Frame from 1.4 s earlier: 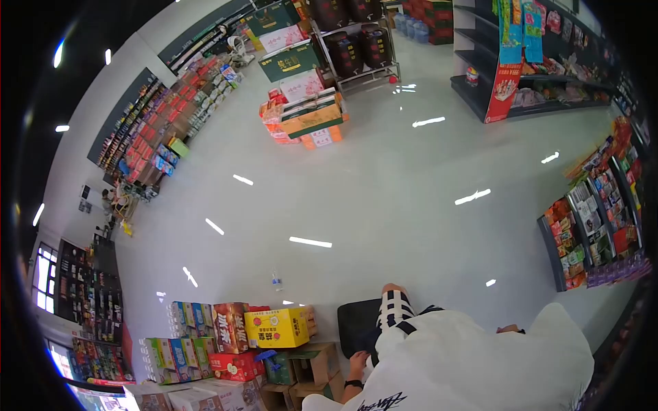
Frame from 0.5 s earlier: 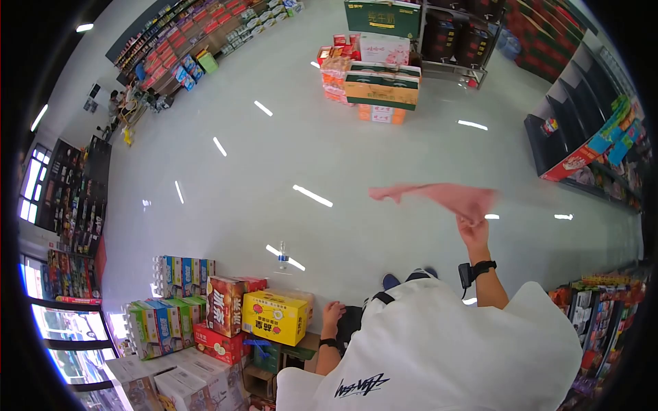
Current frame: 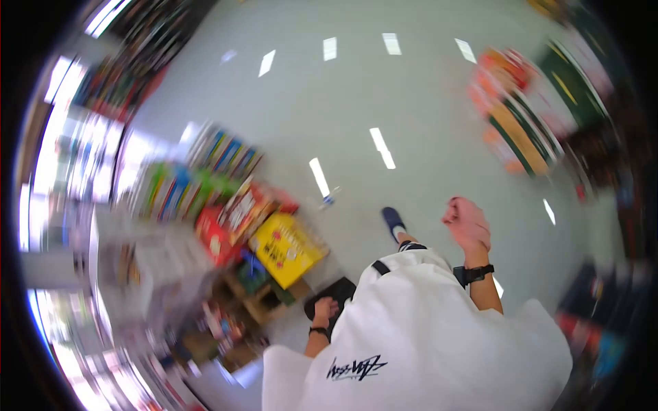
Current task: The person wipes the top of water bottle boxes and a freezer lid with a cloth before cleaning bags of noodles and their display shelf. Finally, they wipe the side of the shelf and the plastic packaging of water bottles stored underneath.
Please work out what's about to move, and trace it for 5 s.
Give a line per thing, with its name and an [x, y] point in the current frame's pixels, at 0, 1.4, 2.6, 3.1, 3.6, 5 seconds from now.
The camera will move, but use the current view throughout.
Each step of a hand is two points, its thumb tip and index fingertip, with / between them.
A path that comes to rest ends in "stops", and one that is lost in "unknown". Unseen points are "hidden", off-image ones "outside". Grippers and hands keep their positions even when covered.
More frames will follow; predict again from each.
pink cloth: [466, 218] hidden [183, 206] [320, 104] [279, 71] [187, 62]
left hand: [332, 299]/[334, 297] [139, 267]/[128, 270] [191, 270]/[185, 276] [196, 209]/[192, 209] [204, 99]/[206, 96] [171, 69]/[170, 71]
right hand: [457, 201]/[457, 203] [359, 116]/[361, 109] [203, 173]/[197, 178] [316, 121]/[321, 119] [314, 42]/[309, 42] [183, 67]/[186, 67]

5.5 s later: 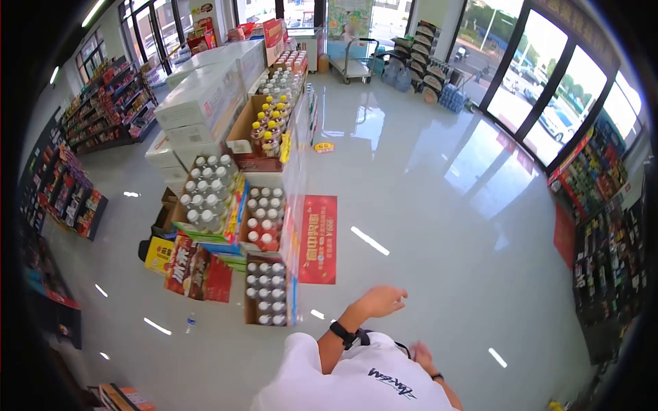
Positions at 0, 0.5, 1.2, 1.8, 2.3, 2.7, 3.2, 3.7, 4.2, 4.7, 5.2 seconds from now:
pink cloth: [421, 351] [426, 234] [401, 72] [370, 92] [339, 78] [329, 65] [303, 49] [298, 26] [256, 30] [232, 49] [221, 51]
left hand: [402, 305]/[404, 297] [411, 239]/[410, 235] [379, 119]/[371, 120] [350, 101]/[350, 106] [342, 87]/[337, 87] [329, 63]/[323, 63] [306, 59]/[302, 60] [302, 48]/[296, 48] [241, 25]/[236, 22] [236, 58]/[224, 58] [229, 54]/[213, 58]
right hand: [410, 353]/[411, 346] [446, 304]/[446, 306] [430, 98]/[421, 100] [381, 84]/[378, 88] [342, 68]/[341, 73] [330, 68]/[326, 66] [304, 41]/[296, 38] [295, 13]/[293, 13] [254, 12]/[252, 9] [246, 53]/[236, 51] [232, 53]/[220, 56]

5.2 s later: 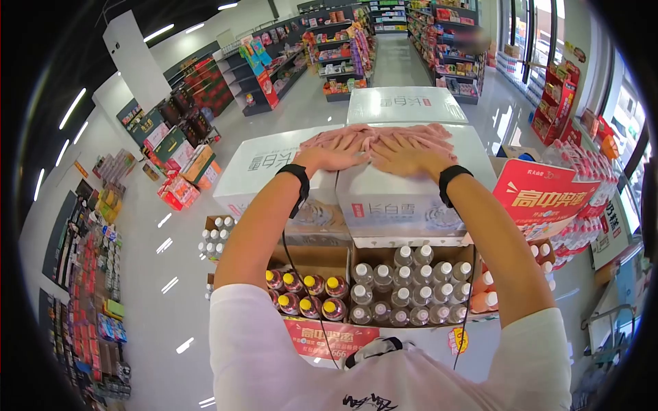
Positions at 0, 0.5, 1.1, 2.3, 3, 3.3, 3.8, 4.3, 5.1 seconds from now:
pink cloth: [378, 139] [392, 125] [392, 108] [398, 104] [408, 128] [410, 143] [419, 226] [474, 323] [453, 339]
left hand: [369, 160]/[363, 136] [374, 136]/[369, 125] [375, 112]/[371, 115] [380, 117]/[372, 108] [396, 153]/[400, 134] [415, 185]/[416, 168] [122, 393]/[83, 372] outside outside
right hand: [376, 165]/[374, 145] [369, 152]/[371, 133] [372, 130]/[378, 115] [376, 122]/[377, 108] [397, 145]/[400, 132] [408, 166]/[415, 150] [447, 280]/[454, 280] [486, 307]/[485, 315] [476, 334]/[475, 339]

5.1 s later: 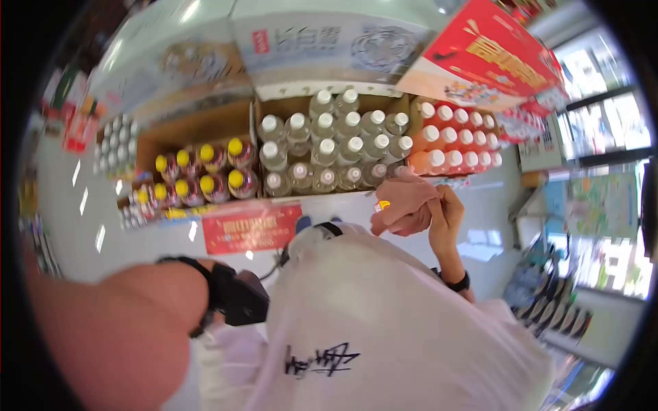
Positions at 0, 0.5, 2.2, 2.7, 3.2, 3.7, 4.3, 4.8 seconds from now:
pink cloth: [404, 202] [403, 201] [474, 293] [477, 285] [526, 246] [552, 209] [569, 176] [579, 160]
right hand: [433, 195]/[432, 203] [426, 188]/[427, 197] [469, 316]/[472, 310] [474, 293]/[476, 291] [529, 258]/[528, 254] [520, 258]/[518, 258] [569, 183]/[569, 181] [579, 164]/[581, 160]

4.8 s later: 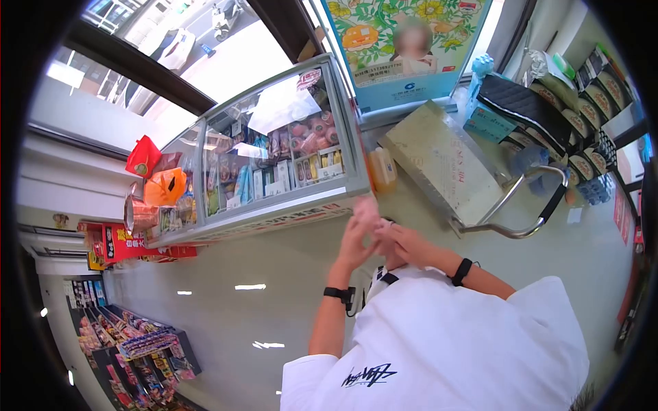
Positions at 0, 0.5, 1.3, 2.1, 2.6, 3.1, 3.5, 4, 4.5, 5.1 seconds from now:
pink cloth: [372, 221] [330, 193] [305, 132] [305, 74] [303, 71] [304, 92] [305, 112] [317, 184] [294, 302] [229, 317]
left hand: [378, 240]/[375, 218] [342, 201]/[333, 199] [304, 140]/[298, 127] [306, 77]/[303, 70] [302, 71]/[298, 66] unknown
right hand: [396, 246]/[377, 230] [355, 184]/[341, 180] [313, 155]/[313, 138] [307, 84]/[308, 74] [306, 78]/[304, 69] unknown

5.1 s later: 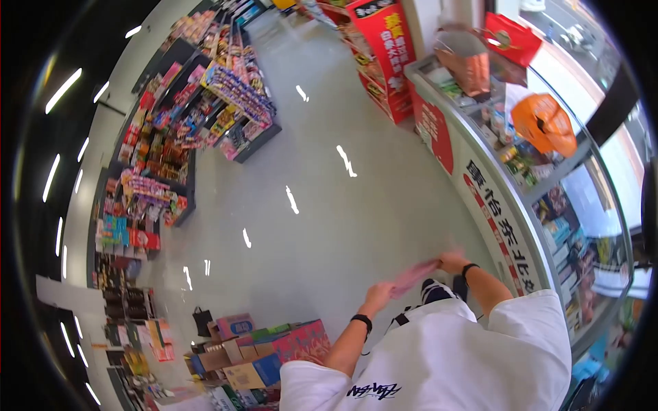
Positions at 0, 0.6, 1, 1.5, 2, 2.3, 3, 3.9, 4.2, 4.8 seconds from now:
pink cloth: [413, 275] [359, 203] [298, 159] [289, 107] [294, 68] [297, 47] [299, 3] outside outside outside
left hand: [395, 292]/[391, 286] [339, 206]/[340, 206] [293, 172]/[292, 176] [280, 112]/[280, 115] [284, 69]/[286, 70] [297, 39]/[300, 40] outside outside outside outside
right hand: [438, 268]/[436, 267] [377, 194]/[378, 195] [304, 142]/[307, 142] [297, 102]/[303, 104] [304, 65]/[307, 66] [307, 55]/[310, 55] [298, 1]/[304, 2] outside outside [306, 0]/outside

